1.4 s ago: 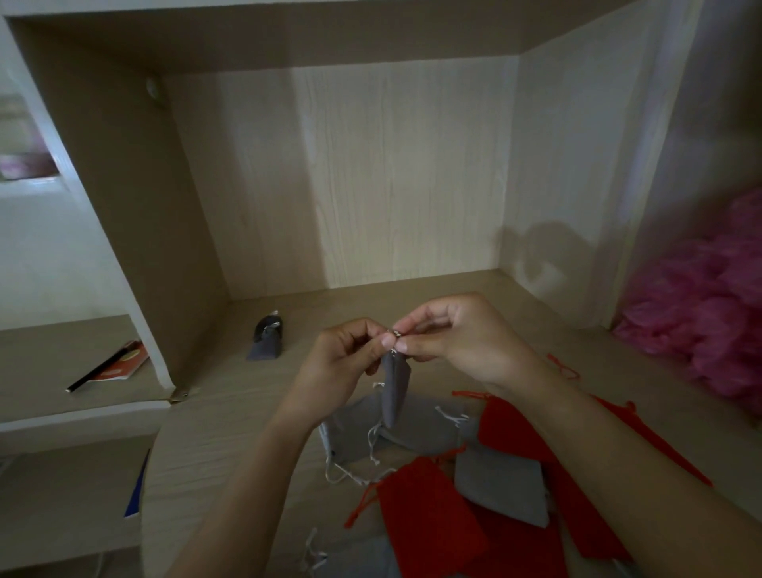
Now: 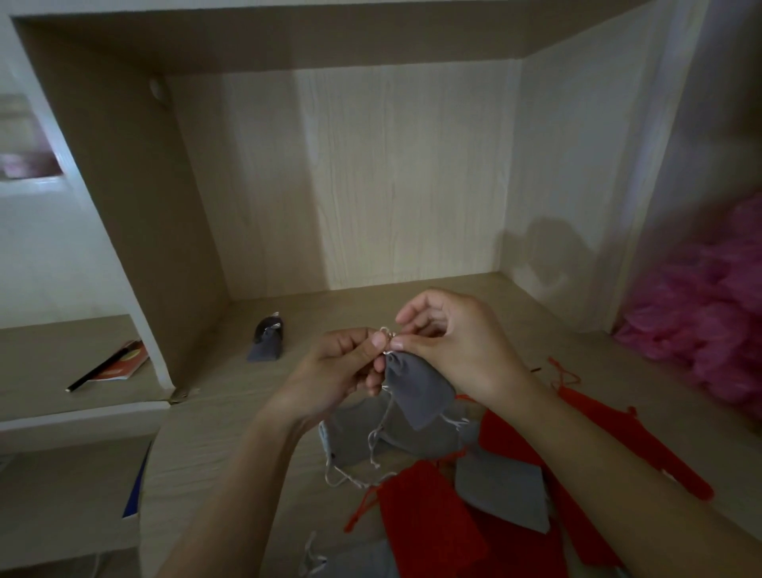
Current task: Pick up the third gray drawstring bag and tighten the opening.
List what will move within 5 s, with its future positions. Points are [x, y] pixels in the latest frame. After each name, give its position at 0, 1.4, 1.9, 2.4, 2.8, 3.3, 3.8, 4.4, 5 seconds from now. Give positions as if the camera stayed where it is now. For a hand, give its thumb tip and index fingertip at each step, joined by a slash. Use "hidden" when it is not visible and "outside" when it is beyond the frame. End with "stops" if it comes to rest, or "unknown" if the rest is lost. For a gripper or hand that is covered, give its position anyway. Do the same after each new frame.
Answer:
small gray drawstring bag: [417, 389] [418, 384] [415, 407] [430, 388] [423, 368] [408, 365] [415, 363] [408, 366] [410, 378]
left hand: [385, 336]/[381, 368] [380, 345]/[394, 358] [380, 380]/[390, 389] [390, 376]/[407, 377] [382, 341]/[403, 338] [385, 340]/[401, 331] [385, 340]/[406, 341] [383, 343]/[397, 345] [393, 345]/[402, 349]
right hand: [388, 342]/[396, 326] [387, 354]/[382, 350] [387, 380]/[377, 374] [385, 371]/[383, 361] [387, 337]/[392, 332] [388, 341]/[378, 315] [390, 340]/[391, 332] [402, 351]/[407, 347] [383, 344]/[380, 334]

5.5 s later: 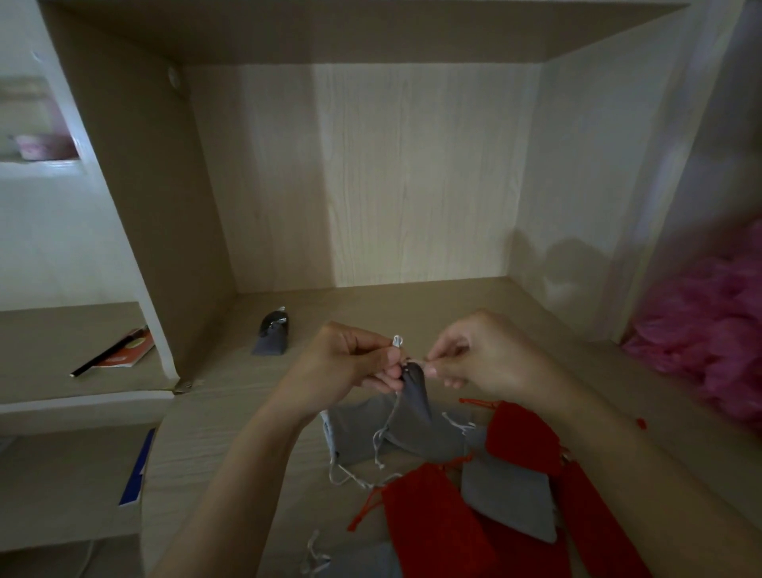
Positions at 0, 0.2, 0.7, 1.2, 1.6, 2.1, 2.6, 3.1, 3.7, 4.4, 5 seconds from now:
small gray drawstring bag: [416, 391] [424, 413] [424, 403] [424, 410] [409, 434] [412, 431] [437, 400] [429, 382] [417, 349] [405, 346] [414, 359]
left hand: [396, 356]/[408, 364] [404, 370]/[413, 375] [390, 370]/[403, 377] [394, 379]/[403, 387] [398, 408]/[404, 412] [397, 418]/[401, 424] [410, 367]/[424, 382] [414, 340]/[409, 369] [411, 322]/[405, 335] [405, 321]/[390, 352] [417, 349]/[420, 350]
right hand: [418, 371]/[424, 369] [405, 379]/[405, 375] [391, 362]/[389, 363] [396, 383]/[393, 377] [393, 418]/[383, 383] [396, 421]/[398, 405] [407, 391]/[414, 369] [403, 368]/[414, 349] [409, 334]/[411, 329] [410, 331]/[402, 328] [419, 332]/[425, 346]

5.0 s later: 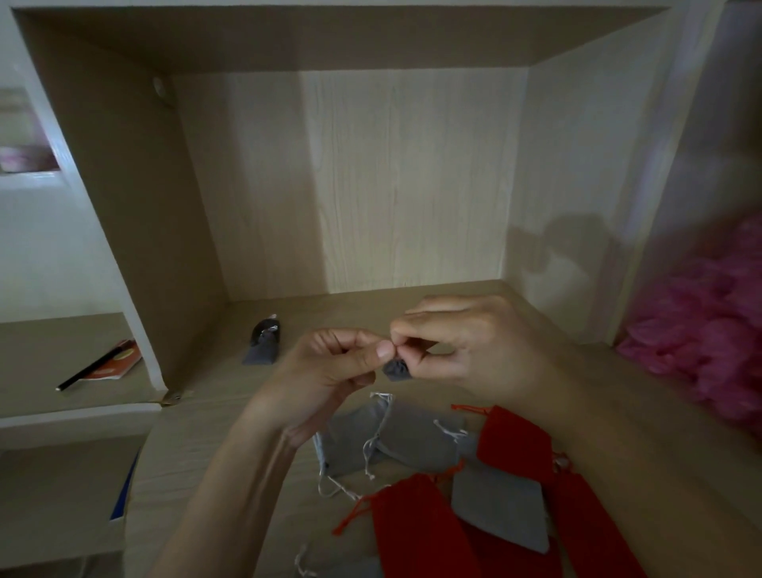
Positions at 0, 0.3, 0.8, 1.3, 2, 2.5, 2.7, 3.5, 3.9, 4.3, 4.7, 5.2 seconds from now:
small gray drawstring bag: [398, 368] [407, 379] [442, 392] [419, 381] [378, 368] [415, 384] [391, 392] [353, 393] [368, 393] [366, 390] [377, 382] [376, 382]
left hand: [398, 359]/[405, 359] [397, 357]/[405, 357] [411, 361]/[407, 363] [397, 342]/[398, 349] [374, 314]/[377, 305] [391, 333]/[400, 330] [392, 334]/[405, 333] [385, 321]/[388, 326] [382, 327]/[386, 323] [383, 329]/[390, 328] [384, 339]/[388, 339] [380, 335]/[390, 336]
right hand: [403, 341]/[409, 354] [398, 345]/[394, 353] [397, 342]/[396, 352] [392, 328]/[400, 355] [393, 322]/[384, 308] [397, 331]/[395, 317] [402, 330]/[396, 323] [394, 332]/[396, 326] [391, 342]/[394, 337] [396, 339]/[395, 335] [410, 335]/[411, 329] [415, 327]/[415, 324]

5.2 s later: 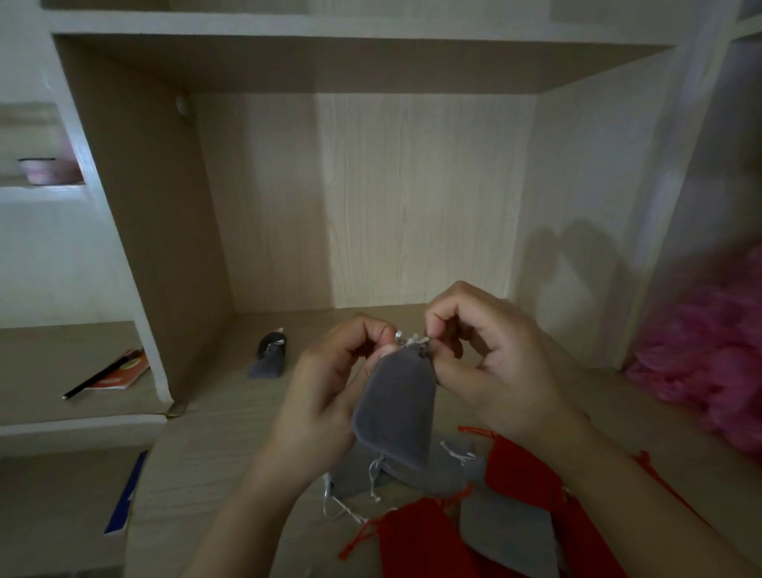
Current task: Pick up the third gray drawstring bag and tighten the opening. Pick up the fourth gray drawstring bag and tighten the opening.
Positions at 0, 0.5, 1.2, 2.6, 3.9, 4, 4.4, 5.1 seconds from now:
small gray drawstring bag: [396, 406] [399, 409] [266, 365] [264, 374] stops
small gray drawstring bag: hidden hidden hidden hidden [545, 471] [553, 418] [428, 417] [415, 422]
left hand: [394, 357]/[404, 358] [398, 397]/[398, 381] [260, 355]/[257, 356] outside/[486, 507] [426, 571]/[411, 521] [410, 551]/[408, 486] [433, 364]/[450, 390] [393, 365]/[420, 375]
right hand: [430, 350]/[430, 347] [419, 370]/[423, 366] [421, 416]/[426, 402] outside/[529, 495] [561, 473]/[565, 487] [567, 415]/[574, 433] [456, 413]/[422, 413] [462, 403]/[440, 407]

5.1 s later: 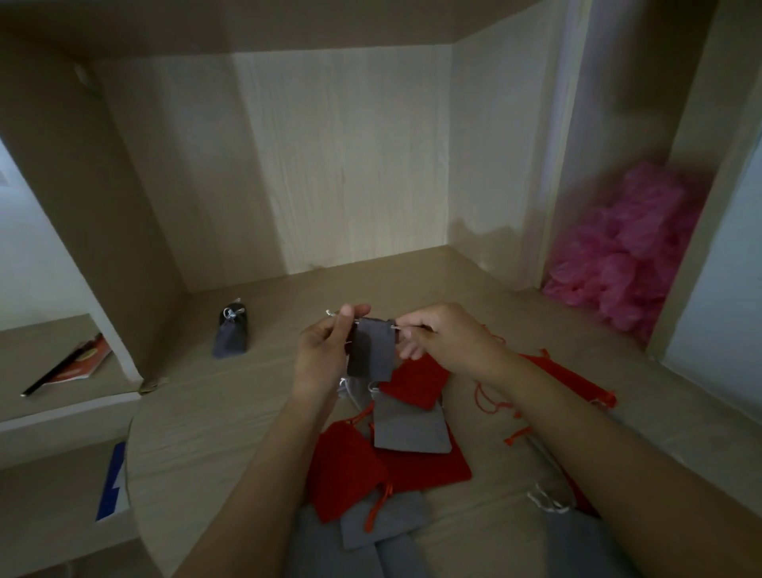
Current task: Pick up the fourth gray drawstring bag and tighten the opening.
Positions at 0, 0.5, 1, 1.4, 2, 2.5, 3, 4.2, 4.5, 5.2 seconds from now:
small gray drawstring bag: [371, 349] [348, 347] [396, 396] [397, 395] [406, 351] [385, 369] [421, 353] [413, 352] [413, 358] [387, 329]
left hand: [346, 305]/[370, 310] [291, 304]/[319, 298] [380, 338]/[385, 355] [400, 354]/[416, 355] [378, 325]/[384, 326] [370, 332]/[375, 326] [401, 328]/[413, 325] [407, 372]/[417, 364] [413, 377]/[416, 369] [399, 353]/[400, 348]
right hand: [408, 327]/[391, 334] [393, 325]/[403, 345] [380, 333]/[378, 331] [379, 334]/[373, 332] [378, 336]/[376, 330] [382, 316]/[379, 340] [425, 300]/[415, 308] [423, 347]/[421, 343] [415, 349]/[420, 347] [401, 341]/[410, 342]

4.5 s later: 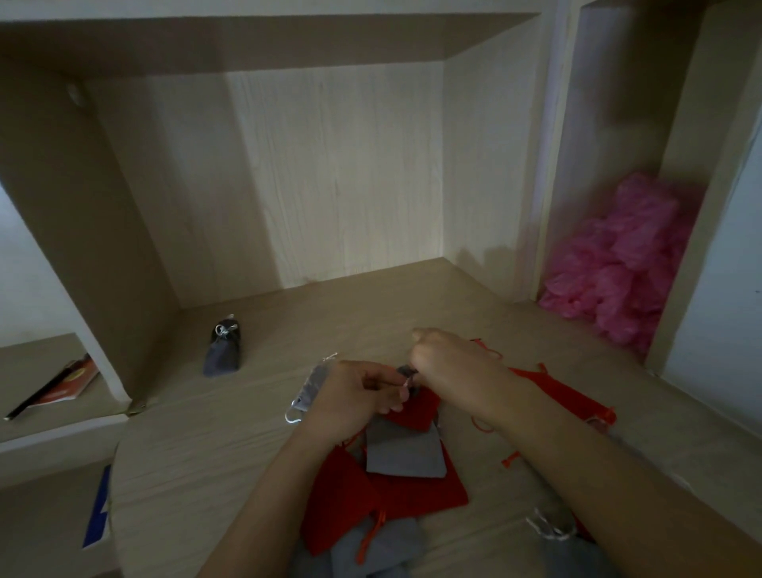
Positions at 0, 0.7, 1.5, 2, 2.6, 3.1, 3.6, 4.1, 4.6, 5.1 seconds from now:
small gray drawstring bag: [407, 375] [380, 347] [368, 348] [367, 384] [388, 360] [399, 357] [395, 357] stops
left hand: [407, 395]/[409, 387] [392, 371]/[393, 366] [352, 338]/[350, 349] [346, 323]/[349, 339] [357, 341]/[365, 332] [374, 353]/[375, 339] [371, 343]/[381, 337] [371, 325]/[378, 321] [365, 325]/[373, 318] [364, 328]/[370, 317]
right hand: [409, 365]/[415, 363] [394, 358]/[403, 359] [368, 351]/[376, 366] [373, 338]/[356, 336] [368, 334]/[359, 325] [374, 333]/[369, 328] [377, 334]/[369, 329] [375, 326]/[367, 313] [371, 320]/[369, 307] [375, 317]/[363, 317]

